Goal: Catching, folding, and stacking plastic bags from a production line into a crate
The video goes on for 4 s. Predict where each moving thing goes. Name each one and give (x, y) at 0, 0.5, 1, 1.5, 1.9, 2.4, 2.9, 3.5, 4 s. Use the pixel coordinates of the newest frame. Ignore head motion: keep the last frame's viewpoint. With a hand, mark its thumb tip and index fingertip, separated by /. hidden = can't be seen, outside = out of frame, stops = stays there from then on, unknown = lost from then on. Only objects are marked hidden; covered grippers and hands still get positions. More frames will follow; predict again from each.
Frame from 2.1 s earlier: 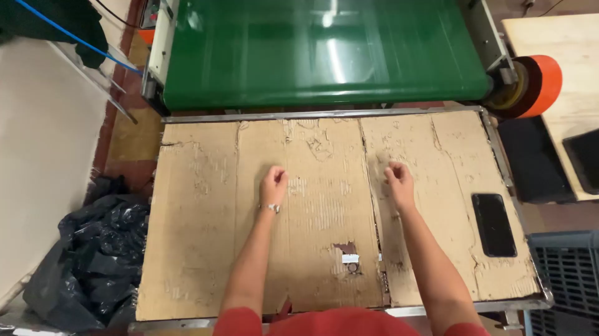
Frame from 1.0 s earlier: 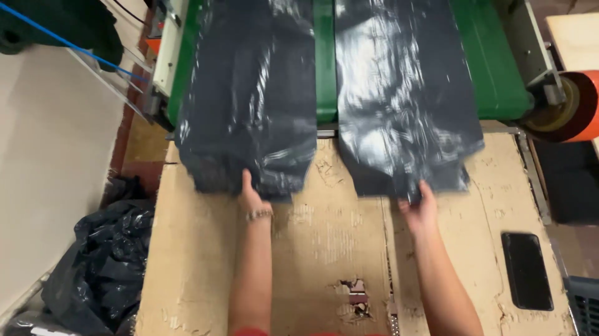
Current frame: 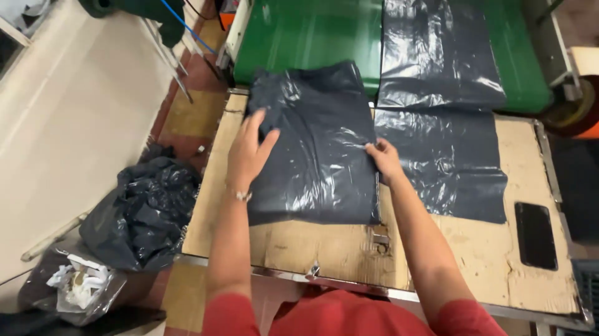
black plastic bag: (314, 145) (308, 145) (310, 155) (306, 160) (306, 158) (312, 163) (309, 193) (303, 196) (308, 228)
left hand: (278, 133)/(264, 111) (253, 205)/(248, 206) (326, 235)/(322, 213) (304, 179)/(290, 156) (325, 159)/(315, 139) (268, 140)/(292, 140) (247, 168)/(238, 167) (268, 219)/(249, 195) (308, 256)/(305, 254)
right hand: (361, 146)/(365, 142) (369, 201)/(378, 187) (318, 232)/(321, 210) (331, 178)/(330, 157) (349, 124)/(371, 115) (348, 135)/(350, 127) (372, 203)/(366, 205) (344, 192)/(352, 170) (308, 286)/(298, 275)

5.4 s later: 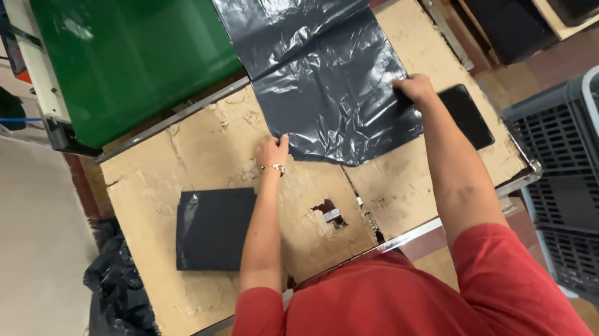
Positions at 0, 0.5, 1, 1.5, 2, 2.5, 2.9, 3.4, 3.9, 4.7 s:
black plastic bag: (318, 75) (334, 99) (367, 258) (332, 128) (329, 124) (329, 120) (359, 168) (353, 169) (364, 175) (401, 170)
left hand: (284, 134)/(279, 146) (274, 153)/(265, 145) outside/(293, 334) (265, 122)/(262, 127) (280, 122)/(258, 113) (357, 152)/(349, 135) (256, 151)/(289, 143) (294, 179)/(273, 169) (360, 240)/(355, 238) (359, 156)/(348, 154)
right hand: (391, 80)/(399, 85) (424, 94)/(426, 76) unknown

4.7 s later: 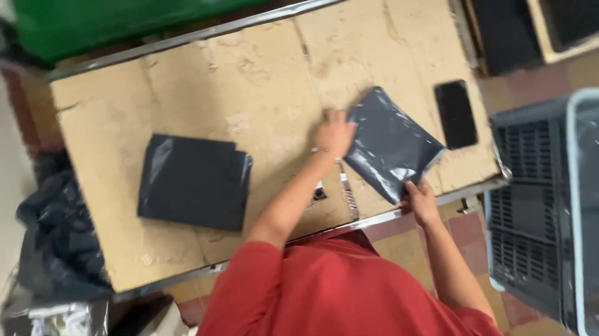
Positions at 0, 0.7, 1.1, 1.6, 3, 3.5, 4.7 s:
black plastic bag: (194, 182) (194, 182) (200, 181) (208, 179) (572, 248) hidden hidden
black plastic bag: (391, 145) (225, 163) (191, 185) (195, 182) (591, 249) outside hidden
left hand: (354, 124)/(342, 120) (174, 181)/(159, 184) (149, 180)/(126, 181) (166, 172)/(136, 167) (437, 193)/(437, 184) (380, 204)/(382, 193) (206, 170)/(204, 168)
right hand: (407, 181)/(407, 178) (274, 172)/(272, 160) (232, 195)/(231, 169) (217, 249)/(198, 219) outside outside (322, 153)/(330, 135)

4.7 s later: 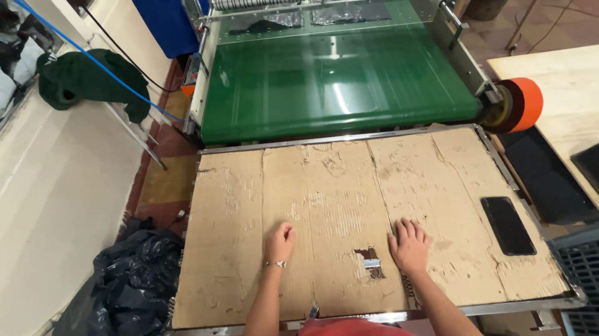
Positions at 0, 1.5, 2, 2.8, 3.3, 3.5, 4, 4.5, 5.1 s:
black plastic bag: (267, 22) (267, 22) (287, 66) (275, 183) (269, 206) (273, 197) (268, 204) (275, 204) (288, 207)
black plastic bag: (350, 13) (350, 13) (374, 71) (398, 187) stops
left hand: (293, 230)/(291, 228) (286, 164)/(286, 166) (261, 144)/(269, 148) (292, 308)/(288, 316) (276, 222)/(262, 215) (271, 213)/(263, 215) (270, 222)/(260, 226) (285, 255)/(275, 253) (309, 294)/(308, 289)
right hand: (389, 235)/(397, 222) (383, 156)/(384, 154) (384, 129)/(376, 135) (338, 254)/(344, 241) (317, 260)/(322, 242) (322, 261)/(323, 256) (306, 238)/(306, 229) (326, 264)/(321, 254) (338, 260)/(345, 259)

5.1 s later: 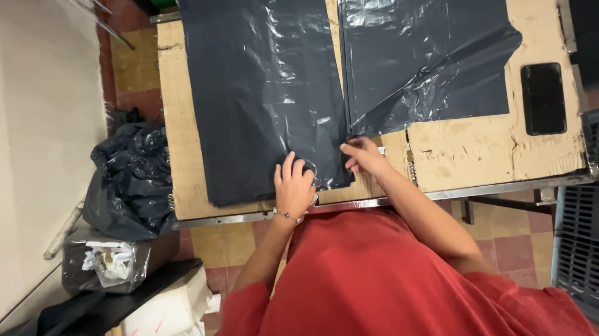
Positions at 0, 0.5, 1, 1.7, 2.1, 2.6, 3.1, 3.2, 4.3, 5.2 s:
black plastic bag: (267, 101) (261, 101) (275, 97) (268, 91) (269, 88) (266, 79) (270, 82) (280, 88) (286, 129) (298, 143)
left hand: (310, 183)/(308, 179) (330, 198)/(312, 171) (228, 202)/(231, 188) (124, 86)/(144, 82) (208, 108)/(202, 111) (284, 91)/(262, 66) (218, 80)/(243, 76) (196, 83)/(236, 80) (271, 186)/(268, 189) (258, 142)/(246, 143)
right hand: (341, 147)/(349, 144) (316, 142)/(329, 139) (345, 127)/(351, 94) (338, 24)/(338, 18) (307, 25)/(314, 20) (289, 5)/outside (295, 2)/outside (312, 17)/(314, 3) (285, 185)/(272, 170) (342, 147)/(341, 152)

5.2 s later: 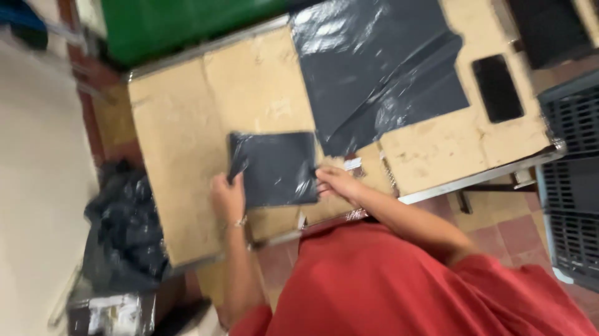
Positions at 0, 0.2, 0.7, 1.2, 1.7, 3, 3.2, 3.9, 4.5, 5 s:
black plastic bag: (274, 169) (237, 162) stops
black plastic bag: (376, 67) (376, 67) (377, 31) (430, 108) (362, 71) (351, 84) (354, 76) (371, 118) (384, 115) (418, 118)
left hand: (236, 175)/(225, 177) (230, 163)/(208, 160) (342, 133)/(351, 118) (370, 238)/(389, 233) (269, 68)/(292, 69) (381, 118)/(371, 95) (333, 96)/(344, 83) (307, 125)/(286, 112) (380, 179)/(373, 181) (370, 113)/(364, 119)
right hand: (316, 166)/(317, 170) (417, 89)/(424, 85) (456, 40)/(466, 20) (583, 155)/(584, 148) (425, 18)/(429, 18) (389, 17)/(398, 10) outside (457, 119)/(444, 108) (379, 179)/(368, 162) (443, 143)/(434, 152)

